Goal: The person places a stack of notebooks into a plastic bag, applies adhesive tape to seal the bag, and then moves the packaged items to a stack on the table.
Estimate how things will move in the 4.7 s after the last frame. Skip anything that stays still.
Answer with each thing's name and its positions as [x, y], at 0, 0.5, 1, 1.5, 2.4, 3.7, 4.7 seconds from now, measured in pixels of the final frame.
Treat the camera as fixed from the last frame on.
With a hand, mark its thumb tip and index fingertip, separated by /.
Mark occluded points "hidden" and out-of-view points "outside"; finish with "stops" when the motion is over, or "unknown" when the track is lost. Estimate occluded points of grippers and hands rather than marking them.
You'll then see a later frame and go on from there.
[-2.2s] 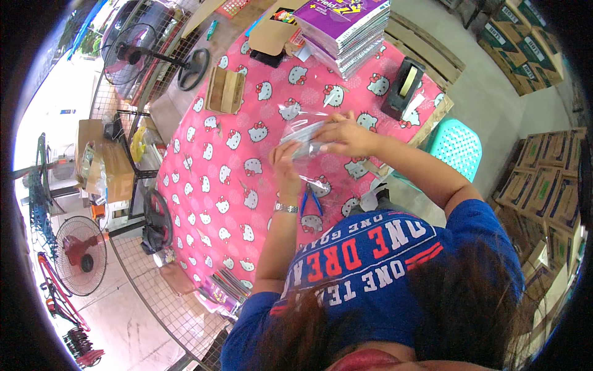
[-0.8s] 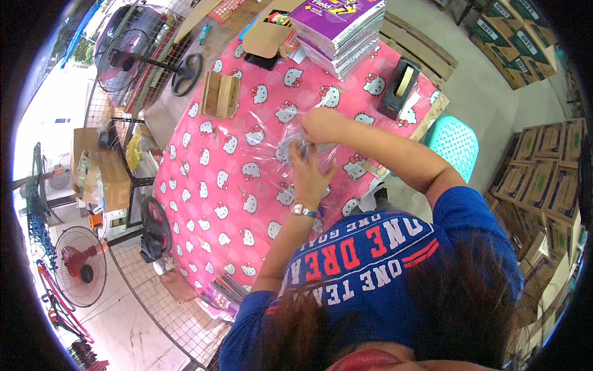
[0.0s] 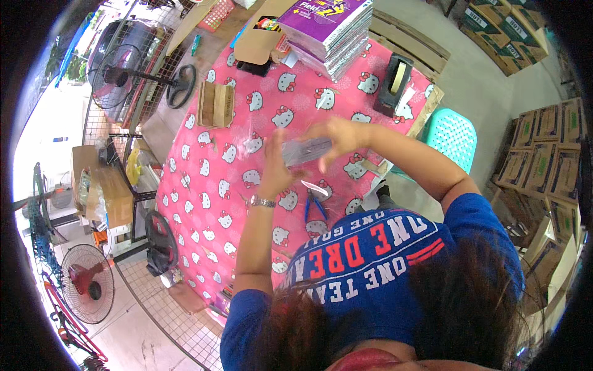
stack of spiral notebooks in clear plastic: [307, 151] [301, 148] [308, 147] [312, 148] [312, 5] outside outside
stack of spiral notebooks with purple and blue covers: [221, 301] [221, 301] [221, 301] [221, 301] [221, 301] [227, 315] [270, 233]
left hand: [307, 159]/[292, 139] [296, 156]/[290, 152] [300, 149]/[292, 145] [297, 143]/[295, 141] [220, 161]/[237, 135] [232, 315]/[237, 310] [258, 237]/[260, 219]
right hand: [317, 160]/[303, 144] [315, 135]/[311, 111] [390, 107]/[388, 112] [298, 132]/[307, 123] outside [244, 312]/[244, 292] [311, 209]/[282, 198]

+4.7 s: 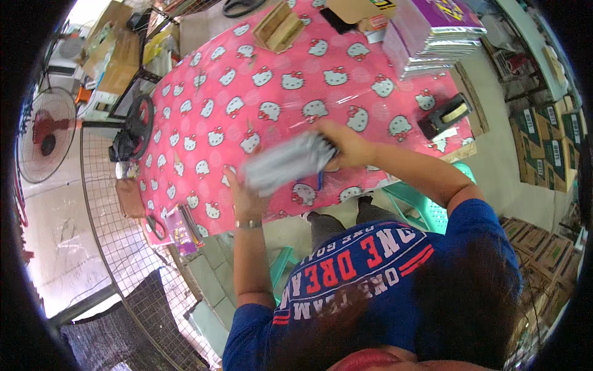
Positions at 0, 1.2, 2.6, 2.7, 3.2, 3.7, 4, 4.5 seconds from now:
stack of spiral notebooks with purple and blue covers: [287, 163] [335, 135] [342, 100] stops
clear plastic wrapping sheet: [334, 111] [334, 111] [348, 143] [344, 145] [345, 142] [341, 139] stops
left hand: [251, 168]/[260, 152] [323, 149]/[321, 134] [320, 182]/[303, 166] [316, 184]/[298, 171] [339, 185]/[327, 165] [326, 180]/[314, 175] [316, 175]/[304, 161] [313, 169]/[314, 165]
right hand: [324, 169]/[305, 141] [348, 147]/[355, 105] [341, 171]/[337, 165] [336, 176]/[333, 170] [329, 154]/[332, 155] [328, 149]/[330, 144] [327, 174]/[327, 160] [391, 151]/[388, 143]

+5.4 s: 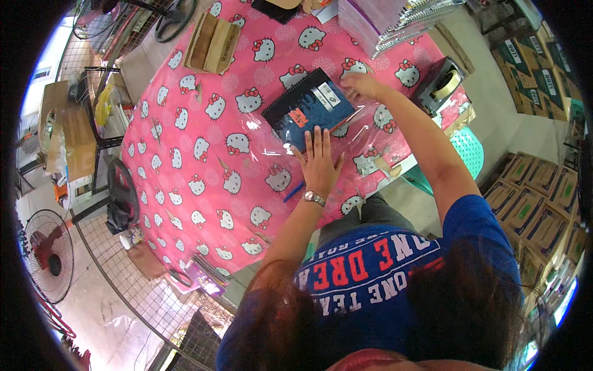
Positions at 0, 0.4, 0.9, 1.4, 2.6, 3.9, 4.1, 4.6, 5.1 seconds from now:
clear plastic wrapping sheet: [312, 121] [304, 123] [306, 121] [316, 109] [308, 108] [308, 108] [311, 105] [305, 105] [305, 105]
left hand: [343, 154]/[325, 131] [338, 155]/[324, 128] [334, 155]/[328, 130] [294, 107]/[291, 94] [315, 152]/[311, 139] [299, 117]/[291, 102] [297, 113]/[293, 108] [297, 111]/[293, 107] [323, 131]/[294, 103]
right hand: [341, 85]/[341, 87] [285, 110]/[281, 96] [281, 63]/[280, 61] [317, 113]/[312, 106] [309, 115]/[303, 109] [343, 125]/[339, 107] [306, 160]/[299, 131] [384, 111]/[390, 102] [426, 110]/[425, 111]

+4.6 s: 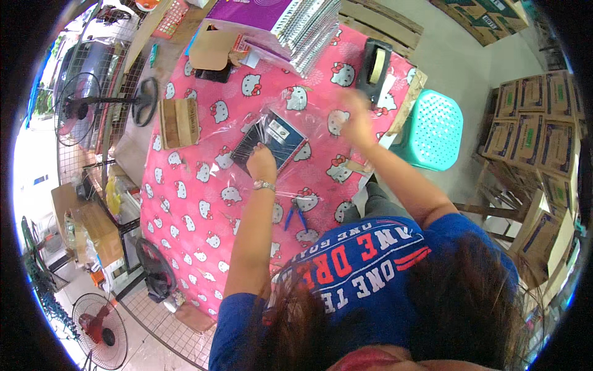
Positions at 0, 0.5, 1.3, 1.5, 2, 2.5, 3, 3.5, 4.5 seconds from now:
stack of spiral notebooks with purple and blue covers: [270, 145] [269, 144] [269, 145] [270, 146] [271, 149] [266, 119] [276, 140] stops
clear plastic wrapping sheet: [271, 141] [270, 142] [264, 149] [265, 149] [265, 145] [266, 121] [277, 142] [272, 141] [273, 137]
left hand: [266, 149]/[262, 147] [293, 158]/[261, 144] [293, 167]/[272, 153] [295, 167]/[269, 153] [244, 134]/[241, 139] [210, 109]/[241, 109] [223, 177]/[232, 150] [226, 173]/[233, 159] [283, 162]/[274, 141]
right hand: [332, 119]/[334, 109] [376, 97]/[376, 98] [279, 150]/[278, 142] [284, 147]/[283, 136] [259, 112]/[261, 92] [306, 153]/[305, 116] [312, 139]/[307, 104] [289, 145]/[280, 130] [298, 170]/[281, 149]

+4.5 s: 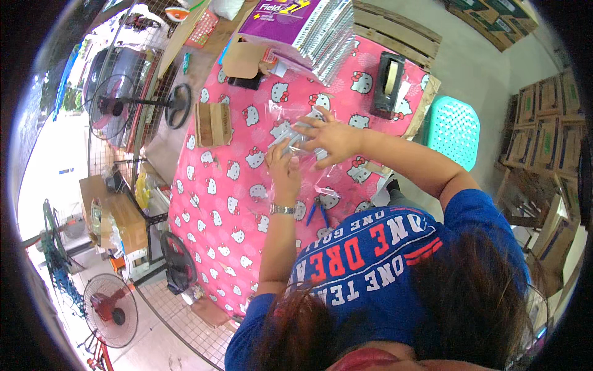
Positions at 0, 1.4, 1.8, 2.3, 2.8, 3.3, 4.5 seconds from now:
stack of spiral notebooks with purple and blue covers: [296, 138] [302, 137] [298, 140] [296, 139] [302, 138] [303, 138] [306, 148]
left hand: [305, 159]/[298, 142] [306, 163]/[301, 139] [282, 151]/[280, 138] [290, 144]/[284, 134] [286, 139]/[282, 135] [284, 138]/[276, 129] [300, 174]/[277, 145]
right hand: [319, 167]/[304, 149] [303, 124]/[306, 99] [305, 145]/[286, 125] [307, 125]/[293, 106] [386, 116]/[384, 118] [281, 123]/[293, 113] [329, 156]/[319, 121]

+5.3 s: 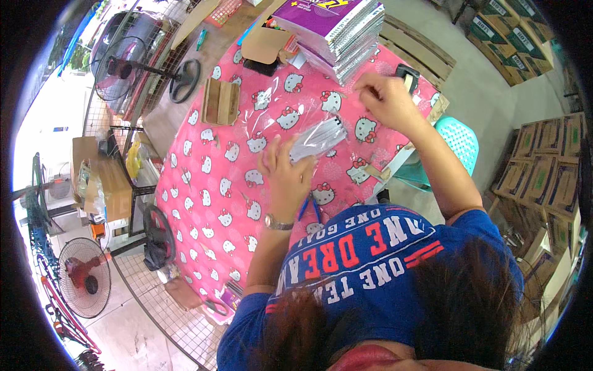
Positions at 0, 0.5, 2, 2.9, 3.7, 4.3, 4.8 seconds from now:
left hand: [316, 165]/[310, 159] [316, 144]/[306, 143] [343, 168]/[322, 140] [341, 169]/[333, 142] [287, 134]/[290, 124] [310, 152]/[304, 147] [314, 140]/[300, 135]
right hand: [358, 100]/[352, 91] [350, 121]/[342, 109] [397, 111]/[396, 117] [328, 125]/[323, 115] [318, 141]/[301, 126] [327, 142]/[308, 115] [400, 111]/[399, 118]

